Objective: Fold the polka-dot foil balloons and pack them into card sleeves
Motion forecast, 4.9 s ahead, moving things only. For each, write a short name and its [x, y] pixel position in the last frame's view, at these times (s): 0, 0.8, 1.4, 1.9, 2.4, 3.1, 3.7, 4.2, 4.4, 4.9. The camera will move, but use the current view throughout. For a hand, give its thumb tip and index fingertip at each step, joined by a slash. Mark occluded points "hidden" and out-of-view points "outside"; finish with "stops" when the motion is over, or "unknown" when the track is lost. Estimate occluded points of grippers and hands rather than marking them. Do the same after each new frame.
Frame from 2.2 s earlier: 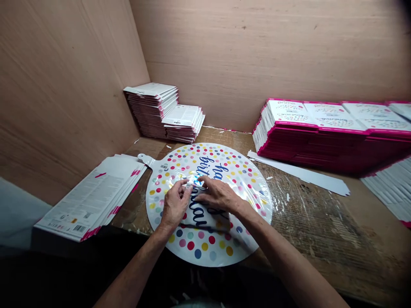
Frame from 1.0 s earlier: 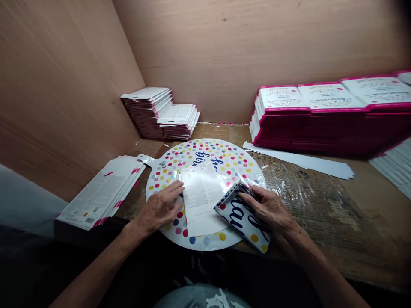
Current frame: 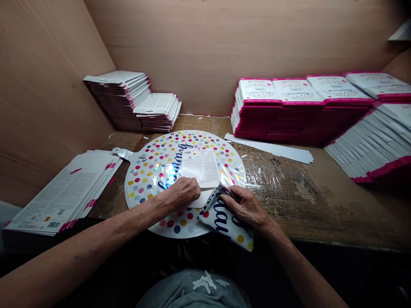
polka-dot foil balloon: [226, 219] [216, 203] [204, 199] [192, 201] hidden hidden hidden hidden hidden hidden
white and pink card sleeve: [200, 174] [192, 166] [185, 157] [185, 158] [185, 168] [215, 196] [221, 199] [219, 195] [218, 191] [226, 187]
left hand: [192, 189]/[191, 193] [194, 188]/[194, 194] [183, 181]/[189, 173] [164, 172]/[202, 168] [168, 172]/[197, 171] [218, 197]/[220, 185] [223, 201]/[223, 188] [220, 236]/[220, 219] [215, 228]/[216, 225] [218, 205]/[208, 196]
right hand: [222, 196]/[225, 197] [221, 179]/[223, 185] [212, 214]/[205, 196] [194, 209]/[184, 197] [186, 206]/[180, 194] [221, 212]/[218, 210] [226, 230]/[234, 228] [235, 233]/[227, 224] [232, 226]/[229, 222] [237, 222]/[230, 213]

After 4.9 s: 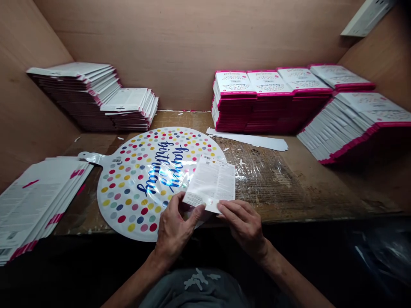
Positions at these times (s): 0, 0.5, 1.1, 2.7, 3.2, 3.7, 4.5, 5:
white and pink card sleeve: [211, 184] [187, 172] [174, 154] [127, 101] stops
polka-dot foil balloon: [163, 178] [163, 178] [163, 178] [181, 182] [182, 184] [185, 185] [177, 175] [180, 180]
left hand: [202, 203]/[192, 195] [160, 180]/[164, 180] [139, 160]/[147, 168] [111, 190]/[112, 197] [100, 169]/[105, 172] [113, 164]/[112, 165] [152, 250]/[146, 244] [152, 161]/[143, 151]
right hand: [222, 217]/[214, 210] [167, 184]/[171, 190] [146, 167]/[152, 174] [88, 178]/[94, 176] [104, 169]/[119, 177] [113, 170]/[117, 177] [185, 150]/[193, 157] [209, 154]/[213, 145]

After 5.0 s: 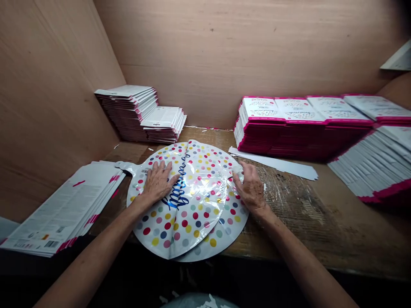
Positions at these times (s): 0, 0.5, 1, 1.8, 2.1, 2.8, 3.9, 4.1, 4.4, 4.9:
polka-dot foil balloon: [200, 195] [206, 193] [201, 193] [207, 162] [207, 163] [204, 175] [201, 180] [198, 178] [196, 198] [197, 186]
left hand: [177, 173]/[170, 162] [203, 242]/[191, 259] [177, 179]/[173, 190] [182, 168]/[179, 165] [192, 170]/[188, 160] [199, 185]/[202, 197] [182, 185]/[180, 180] [182, 187]/[178, 182] [171, 201]/[174, 204] [170, 192]/[166, 189]
right hand: [233, 173]/[237, 164] [213, 188]/[210, 182] [235, 217]/[229, 199] [238, 166]/[241, 175] [234, 168]/[237, 164] [204, 210]/[203, 191] [213, 180]/[216, 183] [210, 180]/[212, 183] [214, 198]/[208, 197] [181, 196]/[180, 189]

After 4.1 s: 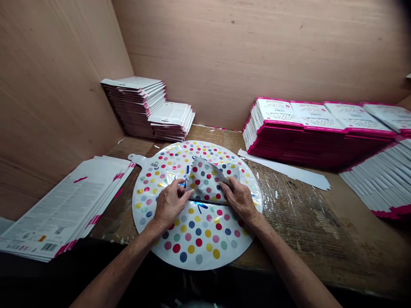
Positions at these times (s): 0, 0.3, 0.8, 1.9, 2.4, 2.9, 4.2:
polka-dot foil balloon: [208, 181] [205, 203] [206, 190] [187, 199] [176, 180] [174, 183] [230, 225]
white and pink card sleeve: [66, 204] [66, 204] [66, 204] [66, 204] [66, 204] [66, 204] [74, 201]
left hand: [191, 190]/[187, 184] [180, 205]/[182, 208] [178, 194]/[173, 190] [168, 215]/[185, 201] [162, 183]/[158, 180] [163, 183]/[155, 178] [89, 192]/[76, 202]
right hand: [221, 184]/[222, 187] [225, 204]/[218, 202] [189, 200]/[188, 192] [191, 214]/[180, 208] [189, 174]/[194, 182] [174, 178]/[178, 172] [226, 203]/[232, 209]

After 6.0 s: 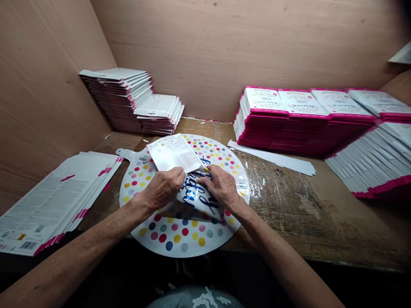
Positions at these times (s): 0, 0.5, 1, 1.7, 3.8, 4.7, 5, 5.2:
white and pink card sleeve: [173, 156] [181, 158] [183, 159] [194, 154] [196, 178] [216, 213] [220, 212] [224, 212]
left hand: [177, 177]/[178, 183] [182, 179]/[185, 183] [183, 179]/[185, 184] [198, 188]/[194, 180] [179, 177]/[206, 184] [224, 201]/[223, 184] [226, 202]/[226, 187] [232, 204]/[232, 187]

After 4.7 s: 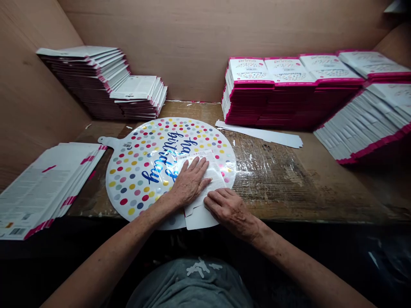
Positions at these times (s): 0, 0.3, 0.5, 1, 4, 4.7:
white and pink card sleeve: [202, 190] [204, 189] [209, 189] [206, 183] [124, 86] [124, 86]
polka-dot foil balloon: [170, 168] [170, 168] [170, 168] [170, 168] [190, 169] [186, 171]
left hand: [210, 179]/[209, 164] [212, 180]/[213, 166] [218, 181]/[218, 166] [205, 227]/[204, 214] [161, 204]/[162, 187] [127, 162]/[130, 156]
right hand: [207, 205]/[207, 205] [205, 211]/[211, 206] [225, 238]/[235, 232] [219, 220]/[215, 213] [114, 164]/[117, 165] [139, 153]/[140, 157]

